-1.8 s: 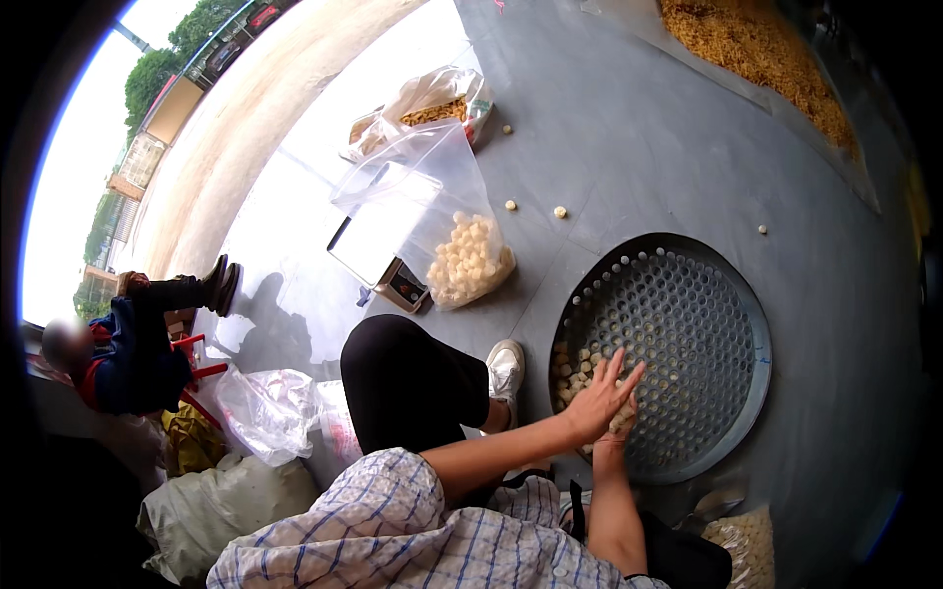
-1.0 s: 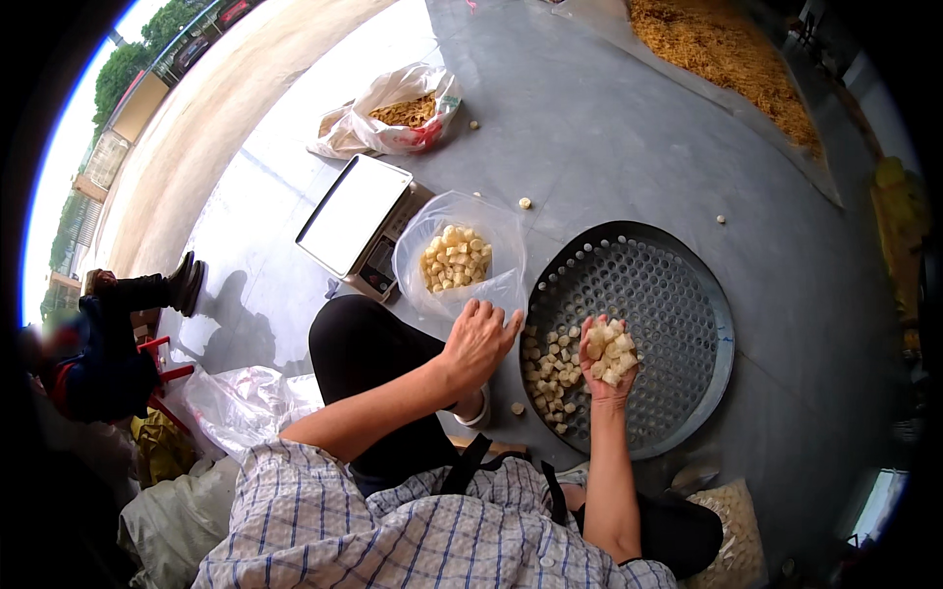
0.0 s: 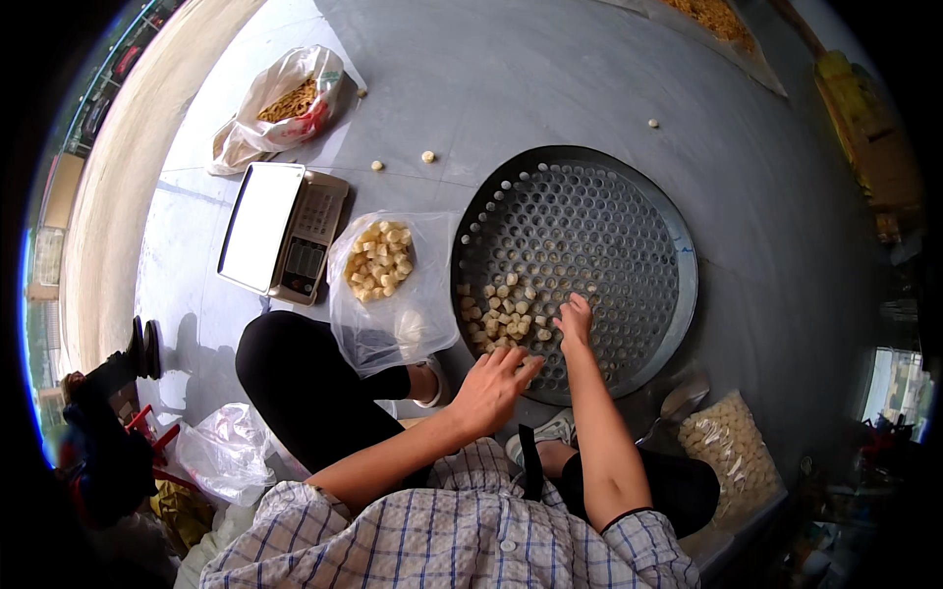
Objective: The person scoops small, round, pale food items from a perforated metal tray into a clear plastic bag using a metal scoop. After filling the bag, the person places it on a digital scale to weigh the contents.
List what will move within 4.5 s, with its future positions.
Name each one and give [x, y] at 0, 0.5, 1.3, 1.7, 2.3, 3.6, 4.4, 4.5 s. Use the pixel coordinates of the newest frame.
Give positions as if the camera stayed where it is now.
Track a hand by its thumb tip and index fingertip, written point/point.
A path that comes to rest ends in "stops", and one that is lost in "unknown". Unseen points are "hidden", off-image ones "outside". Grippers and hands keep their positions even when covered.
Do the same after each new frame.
handful of pale round pieces: hidden [500, 351] [499, 344] [504, 336] [510, 269] hidden hidden hidden
left hand: [507, 390]/[535, 355] [489, 328]/[482, 271] [485, 355]/[498, 330] [507, 346]/[513, 326] [512, 314]/[532, 254] [491, 352]/[508, 328] [506, 366]/[515, 337] [514, 362]/[518, 335]
right hand: [564, 304]/[575, 294] [528, 321]/[546, 295] [507, 344]/[515, 345] [515, 327]/[516, 330] [542, 273]/[522, 254] [513, 360]/[523, 342] [526, 343]/[515, 353] [526, 338]/[514, 343]

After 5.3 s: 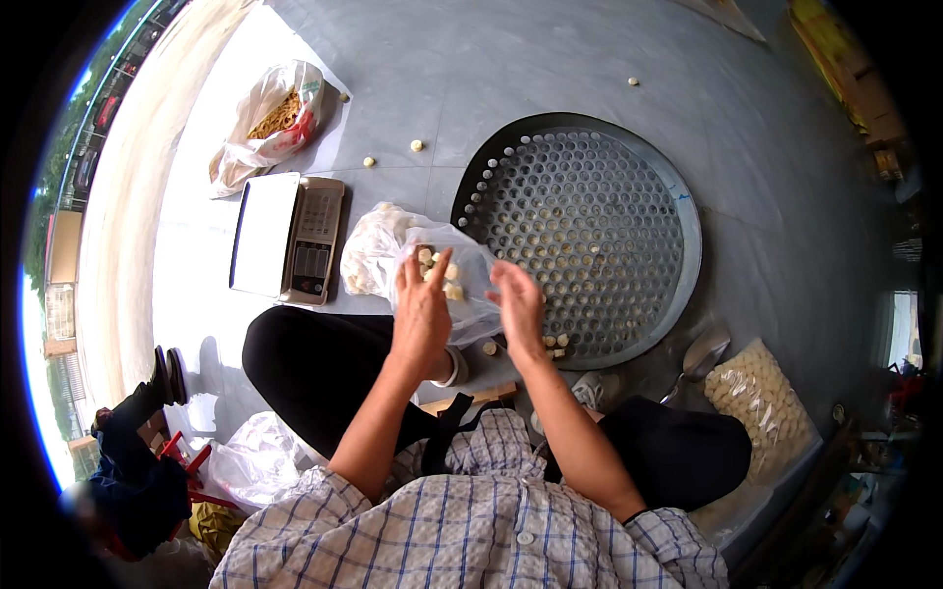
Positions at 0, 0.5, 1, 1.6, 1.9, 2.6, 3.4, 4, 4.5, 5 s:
clear plastic bag of pale round pieces: [401, 265] [421, 267] [430, 272] stops
handful of pale round pieces: hidden [519, 323] [511, 325] [524, 345] [515, 346] [530, 333] [482, 288] hidden hidden hidden
left hand: [433, 293]/[445, 250] [443, 299]/[461, 254] [527, 370]/[528, 358] [510, 338]/[500, 300] [504, 329]/[505, 312] [532, 348]/[533, 322] [469, 296]/[472, 257] [514, 379]/[529, 378] [507, 332]/[513, 301] [506, 338]/[513, 330]
right hand: [508, 273]/[502, 262] [541, 317]/[530, 291] [525, 337]/[522, 328] [542, 348]/[560, 343] [532, 345]/[554, 344] [534, 330]/[536, 334] [520, 271]/[506, 260] [554, 332]/[560, 322] [565, 358]/[568, 354] [525, 361]/[536, 344]

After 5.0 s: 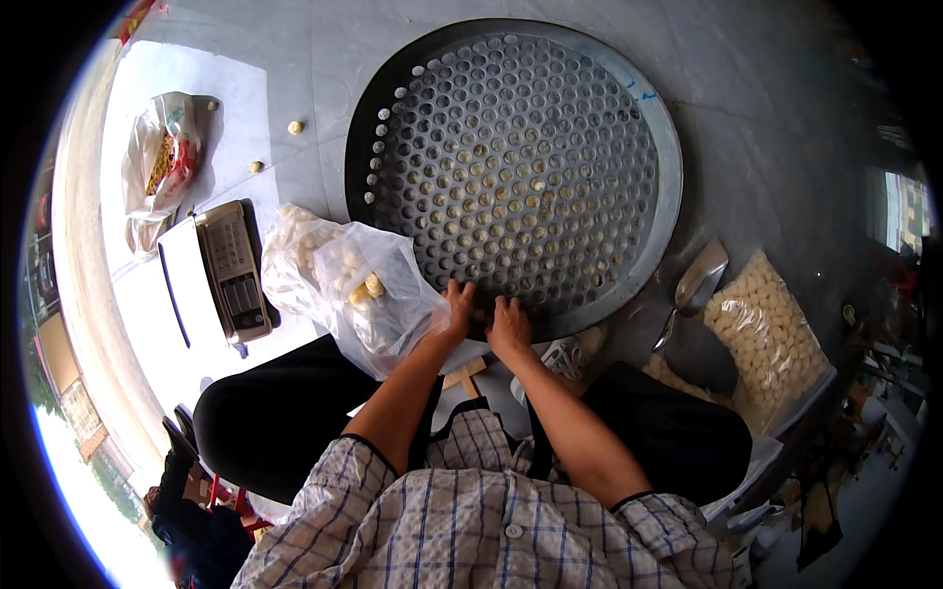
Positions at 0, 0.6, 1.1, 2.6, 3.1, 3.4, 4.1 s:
clear plastic bag of pale round pieces: [351, 283] [351, 283] [351, 283] [302, 328] [271, 342] [285, 322] [293, 346]
a few pale round pieces: [480, 315] [496, 291] [471, 322] hidden hidden hidden hidden
left hand: [465, 301]/[471, 290] [494, 314]/[495, 292] [457, 349]/[450, 314] [273, 353]/[259, 335] [171, 386]/[172, 373] [183, 379]/[184, 368] [178, 359]/[180, 350]
right hand: [491, 326]/[498, 305] [507, 285]/[495, 284] [476, 269]/[455, 261] [370, 318]/[374, 306] [508, 328]/[513, 311] [514, 319]/[513, 313] [521, 327]/[516, 319]

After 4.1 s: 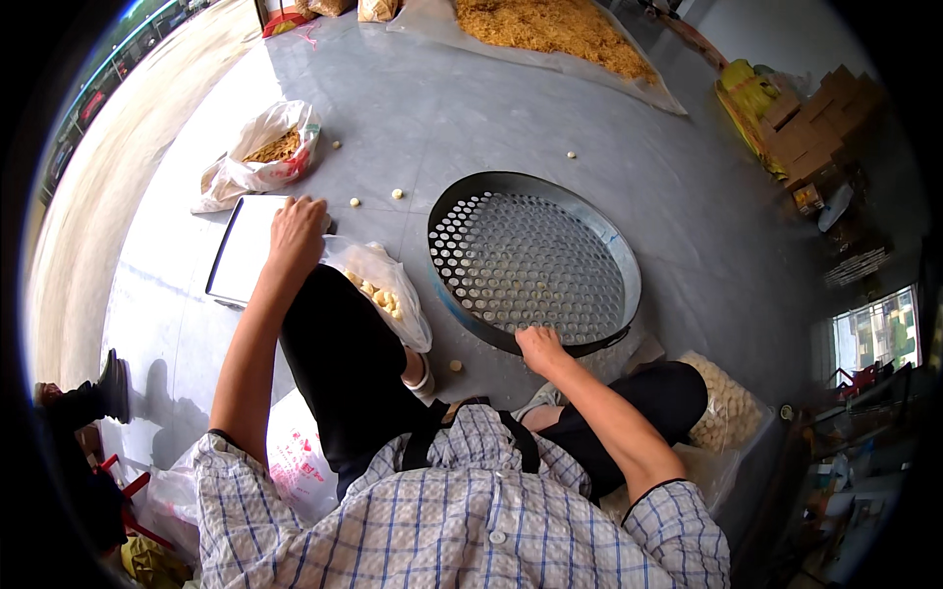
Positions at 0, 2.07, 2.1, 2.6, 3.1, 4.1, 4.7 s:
round perforated metal tray: [533, 265] [668, 228] [672, 229] [684, 230] [699, 216] [685, 249] [685, 208]
left hand: [314, 221]/[322, 218] [364, 277]/[366, 262] [365, 277]/[366, 264] stops
right hand: [528, 344]/[525, 340] [767, 226]/[755, 233] [769, 229]/[758, 236] [767, 229]/[757, 240] [783, 252]/[771, 253] [745, 277]/[740, 274] [747, 205]/[745, 201]

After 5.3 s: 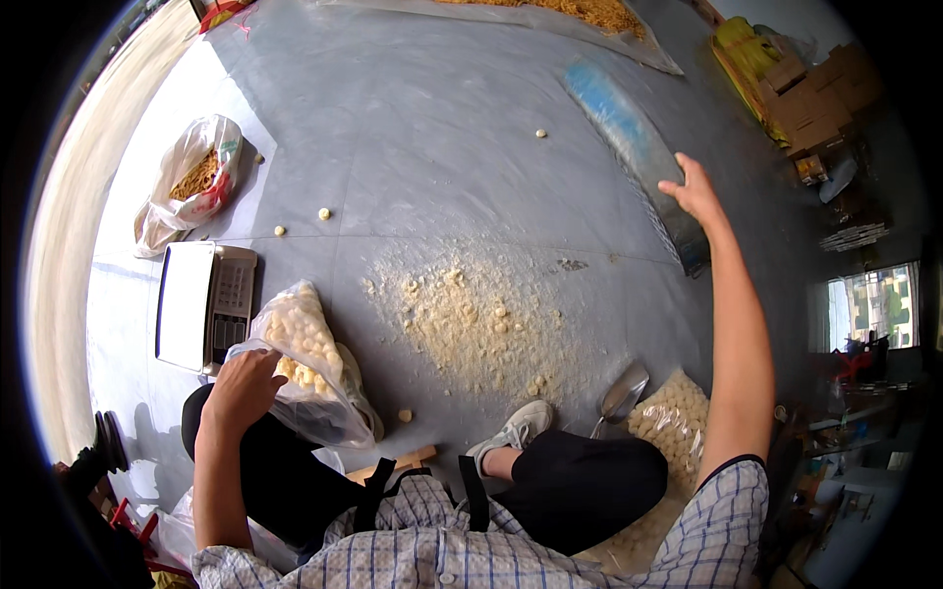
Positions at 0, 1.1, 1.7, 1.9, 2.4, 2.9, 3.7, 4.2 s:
round perforated metal tray: [637, 162] [530, 170] [586, 118] [543, 129] [468, 183] [575, 199] [627, 240] [628, 240]
right hand: [663, 182]/[675, 153] [677, 205]/[661, 153] [600, 128]/[613, 95] [566, 151]/[570, 120] [585, 239]/[583, 192] [715, 286]/[715, 238] [606, 309]/[606, 307] [491, 331]/[501, 322]

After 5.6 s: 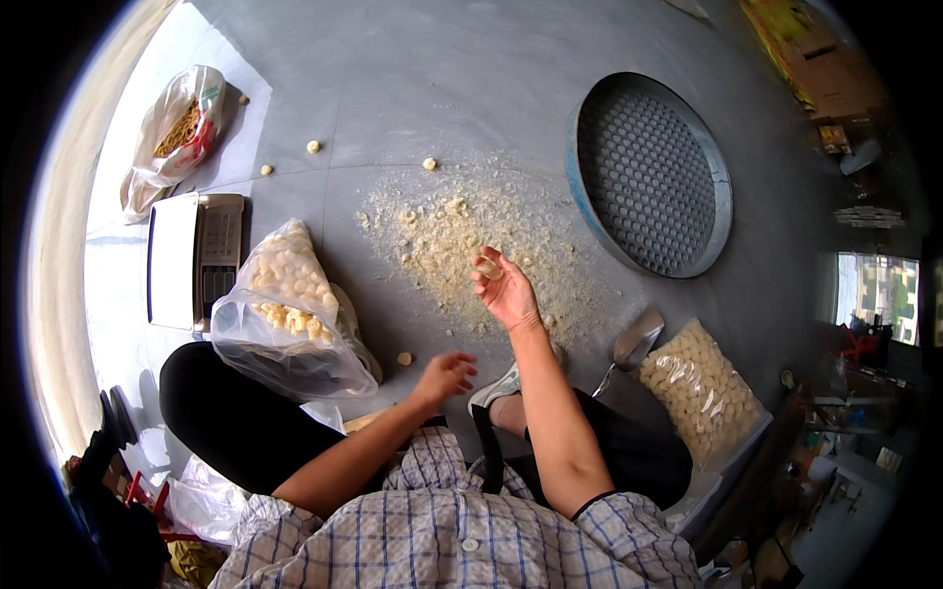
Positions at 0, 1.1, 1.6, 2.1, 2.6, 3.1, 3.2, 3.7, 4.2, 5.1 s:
single pale round piece: [404, 358] [397, 363] [410, 357] [424, 350] [439, 343] [453, 346] [456, 343] [450, 342] [443, 332] [425, 333]
small pale food bits: [488, 268] [567, 319] [537, 318] [502, 315] [470, 326] [483, 329] [488, 326] [467, 339] [459, 329] [454, 329]
left hand: [468, 363]/[474, 358] [406, 369]/[390, 364] [404, 366]/[389, 360] [413, 366]/[405, 360] [444, 346]/[441, 336] [459, 348]/[457, 344] [461, 347]/[460, 341] [455, 343]/[451, 327] [453, 339]/[444, 306] [432, 334]/[433, 332]
right hand: [498, 259]/[483, 249] [554, 317]/[565, 321] [536, 334]/[548, 332] [490, 316]/[502, 312] [470, 325]/[477, 323] [462, 336]/[472, 330] [467, 333]/[477, 328] [459, 333]/[462, 325] [447, 349]/[449, 329] [456, 327]/[458, 330]

